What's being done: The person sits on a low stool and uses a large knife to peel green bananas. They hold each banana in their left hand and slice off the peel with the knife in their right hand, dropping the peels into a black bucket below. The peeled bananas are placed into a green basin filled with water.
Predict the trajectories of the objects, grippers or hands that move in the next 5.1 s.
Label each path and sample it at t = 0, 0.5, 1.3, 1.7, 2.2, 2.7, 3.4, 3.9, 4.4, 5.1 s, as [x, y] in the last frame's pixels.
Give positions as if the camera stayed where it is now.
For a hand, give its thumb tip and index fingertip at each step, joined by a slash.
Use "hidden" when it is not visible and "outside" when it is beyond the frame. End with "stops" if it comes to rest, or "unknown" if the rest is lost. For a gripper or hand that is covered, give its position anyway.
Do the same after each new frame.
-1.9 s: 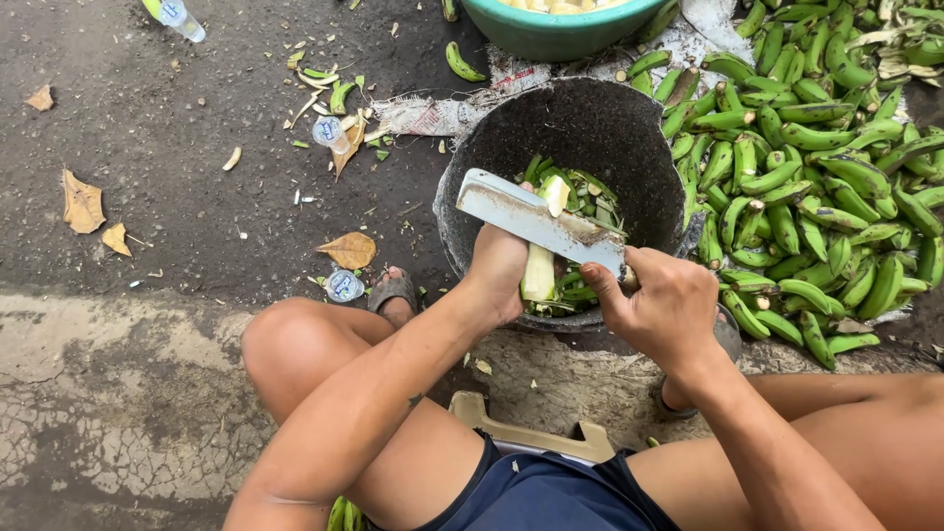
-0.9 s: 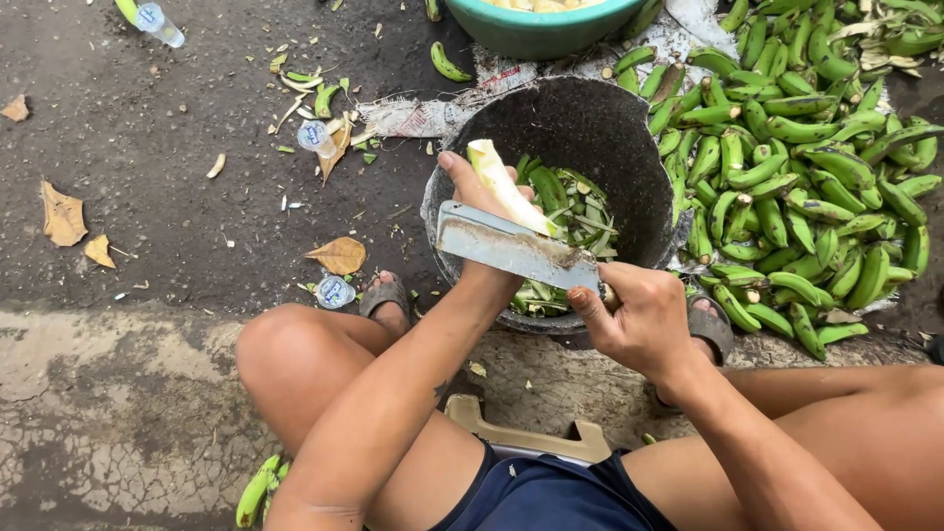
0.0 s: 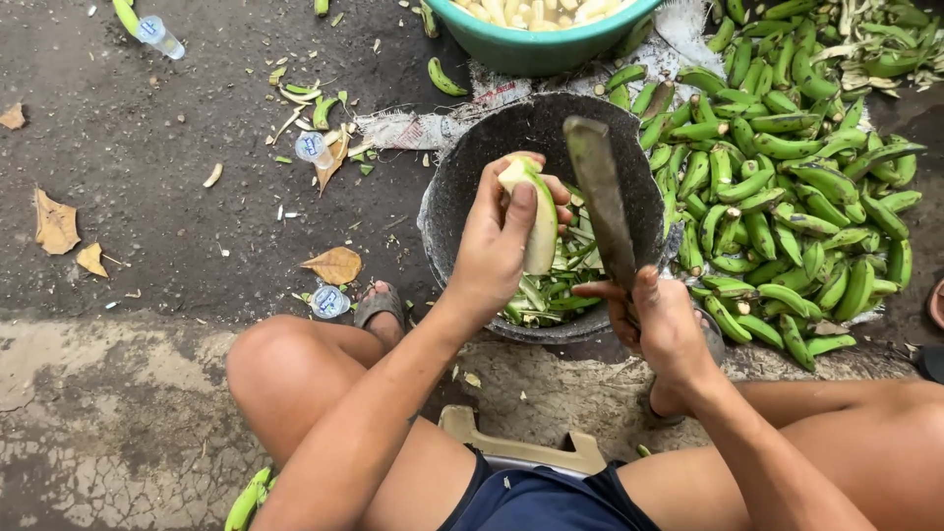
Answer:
large steel knife: [608, 215] [588, 261] [573, 263] [593, 249] [665, 155] [707, 156] [696, 134] [701, 134] [752, 123] [667, 190]
partly peeled banana: [534, 214] [519, 207] [505, 220] [523, 223] [563, 262] [499, 174] [555, 204] [570, 210] [596, 223] [565, 261]
left hand: [524, 183]/[541, 158] [542, 224]/[552, 174] [521, 230]/[529, 189] [530, 224]/[553, 184] [593, 247]/[581, 210] [486, 156]/[429, 132] [535, 187]/[492, 147] [543, 200]/[510, 157] [569, 227]/[554, 177] [566, 232]/[591, 226]
right hand: [651, 260]/[578, 298] [644, 296]/[620, 358] [620, 298]/[581, 354] [655, 286]/[616, 326] [593, 251]/[597, 267] [598, 251]/[600, 247] [600, 234]/[594, 222] [604, 234]/[595, 226] [641, 221]/[629, 209] [637, 243]/[630, 229]

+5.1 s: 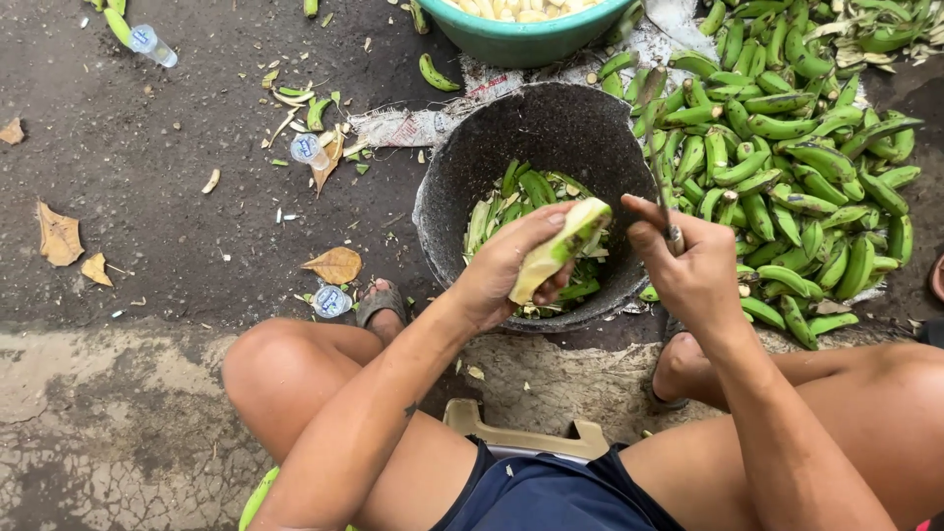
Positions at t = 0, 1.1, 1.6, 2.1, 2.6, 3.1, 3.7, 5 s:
large steel knife: [658, 174] [565, 197] [571, 189] [522, 274] [553, 227] [501, 310] [531, 240] [803, 122]
partly peeled banana: [559, 249] [527, 249] [539, 250] [518, 235] [505, 239] [495, 231] [514, 238] hidden
left hand: [558, 220]/[585, 214] [511, 219]/[546, 201] [522, 219]/[564, 217] [497, 202]/[540, 216] [492, 186]/[523, 200] [476, 181]/[493, 194] [497, 183]/[521, 197] [565, 287]/[550, 226]
right hand: [630, 228]/[624, 214] [598, 241]/[626, 294] [600, 224]/[643, 278] [561, 297]/[605, 308] [598, 267]/[571, 294] [543, 334]/[589, 321] [571, 275]/[599, 303] [741, 159]/[727, 203]

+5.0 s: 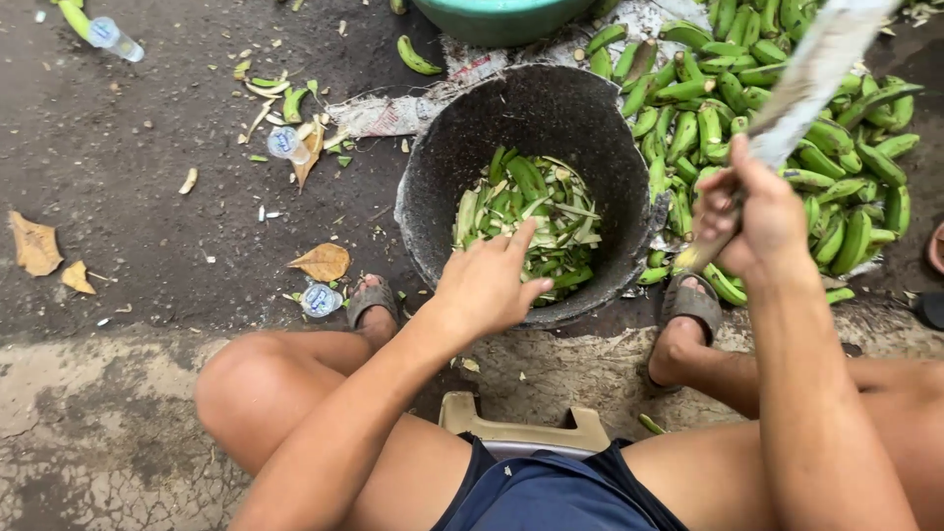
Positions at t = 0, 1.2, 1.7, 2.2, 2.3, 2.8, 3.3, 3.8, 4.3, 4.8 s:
large steel knife: [797, 97] [823, 165] [730, 156] [531, 304] [532, 281] [632, 156] [534, 274] [568, 206] [568, 277] [568, 285]
green banana: hidden [704, 166] [512, 228] [543, 271] [544, 278] [540, 233] [533, 257] [512, 260] [472, 235] [468, 255]
left hand: [551, 282]/[534, 217] [566, 339]/[543, 277] [556, 254]/[538, 225] [557, 318]/[550, 291] [562, 331]/[545, 305] [529, 253]/[508, 226] [540, 280]/[538, 272] [551, 280]/[522, 241] [506, 255]/[494, 215] [504, 289]/[474, 224]
right hand: [731, 138]/[717, 187] [730, 188]/[733, 189] [668, 270]/[624, 261] [573, 325]/[611, 335] [577, 292]/[606, 318] [597, 238]/[604, 293] [578, 304]/[603, 322] [615, 242]/[571, 293] [618, 309]/[561, 348] [615, 319]/[574, 343]

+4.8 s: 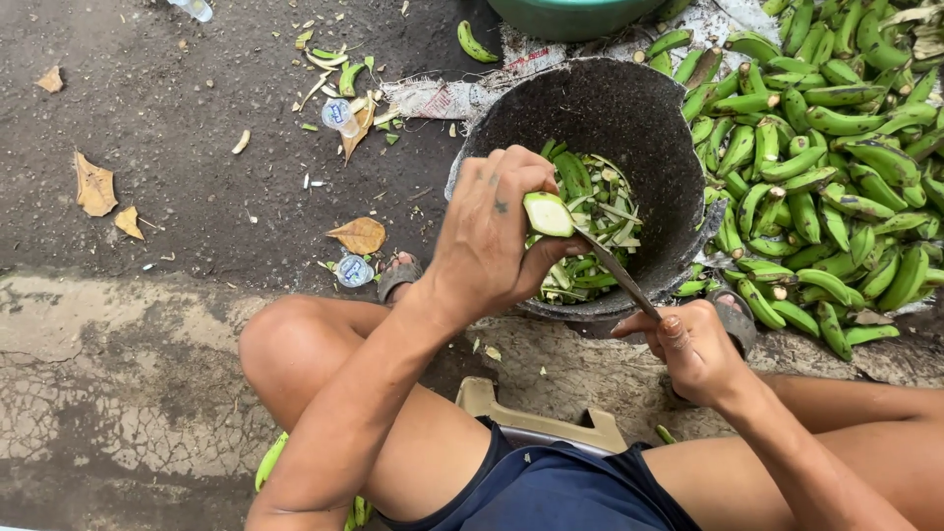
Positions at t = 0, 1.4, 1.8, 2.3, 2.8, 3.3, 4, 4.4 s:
large steel knife: [619, 274] [586, 237] [582, 230] [580, 235] [707, 121] [652, 124] [642, 194] [611, 233]
green banana: [547, 220] [536, 203] [542, 201] [528, 202] [609, 205] [617, 210] [551, 155] [541, 160]
left hand: [582, 256]/[554, 192] [482, 154]/[548, 176] [485, 146]/[552, 167] [490, 151]/[542, 165] [640, 202]/[621, 174] [640, 212]/[632, 174] [567, 170]/[550, 121] [575, 174]/[560, 126]
right hand: [668, 311]/[616, 333] [639, 269]/[606, 313] [628, 270]/[602, 308] [624, 274]/[564, 342] [625, 234]/[631, 214] [616, 247]/[627, 244] [684, 252]/[617, 285] [656, 273]/[598, 310]

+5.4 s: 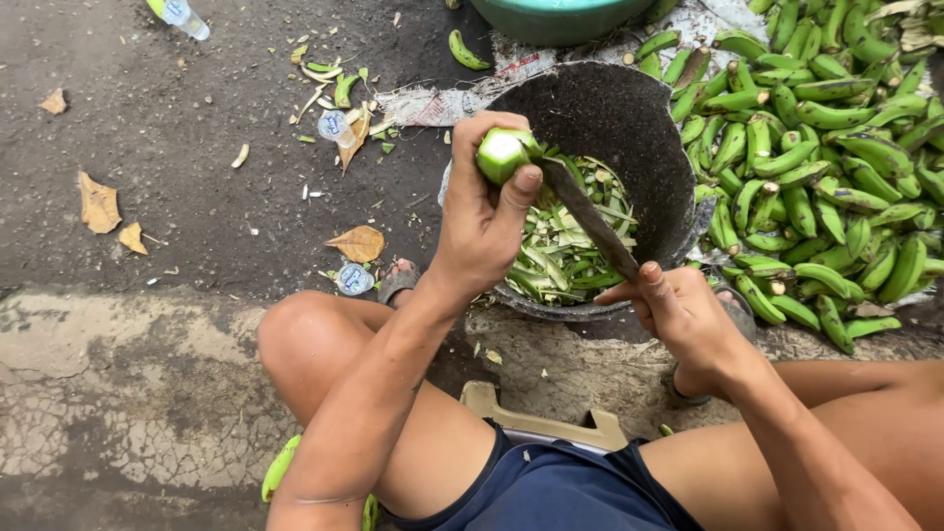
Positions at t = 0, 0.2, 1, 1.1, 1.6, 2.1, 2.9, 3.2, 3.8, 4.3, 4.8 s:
large steel knife: [594, 224] [598, 229] [593, 232] [595, 229] [589, 234] [600, 230] [655, 132] [630, 147] [646, 129] [582, 234] [622, 144]
green banana: [506, 158] [513, 162] [508, 161] [512, 161] [503, 162] [526, 165] [607, 206] [606, 213] [550, 190] [559, 218] [546, 220]
left hand: [527, 169]/[523, 135] [534, 177]/[531, 141] [531, 171]/[528, 147] [535, 173]/[536, 149] [524, 172]/[519, 143] [514, 149]/[528, 130] [632, 220]/[609, 165] [616, 226]/[609, 182] [535, 156]/[575, 151] [546, 186]/[575, 190] [541, 187]/[576, 202]
right hand: [650, 258]/[613, 324] [653, 263]/[633, 328] [648, 274]/[610, 308] [654, 272]/[627, 294] [644, 272]/[598, 325] [648, 269]/[638, 352] [608, 236]/[613, 258] [617, 226]/[633, 262] [621, 219]/[646, 208] [621, 254]/[682, 274] [665, 187]/[662, 275]

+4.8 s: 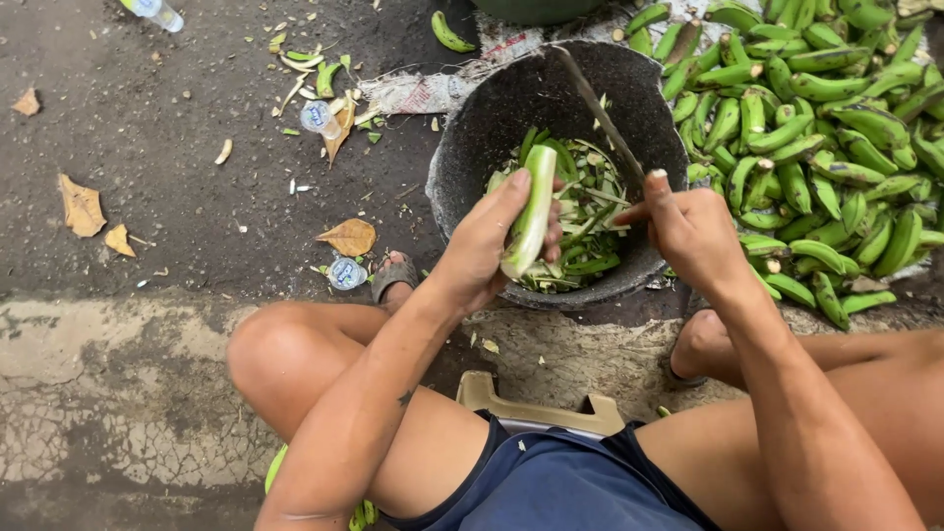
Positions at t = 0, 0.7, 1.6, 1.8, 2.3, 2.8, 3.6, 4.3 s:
large steel knife: [608, 128] [577, 224] [571, 208] [561, 219] [588, 199] [579, 215] [666, 153] [588, 220]
green banana: [531, 211] [494, 165] [503, 178] [477, 161] [505, 171] [520, 171] [525, 213] [507, 169]
left hand: [524, 177]/[562, 190] [511, 174]/[525, 150] [490, 168]/[531, 141] [473, 155]/[498, 132] [470, 151]/[538, 117] [473, 135]/[527, 116] [503, 146]/[554, 166] [512, 167]/[538, 148]
right hand: [652, 172]/[652, 262] [627, 257]/[564, 294] [632, 238]/[589, 292] [613, 261]/[586, 299] [644, 237]/[624, 300] [623, 260]/[642, 294] [692, 185]/[635, 239] [639, 254]/[585, 309]

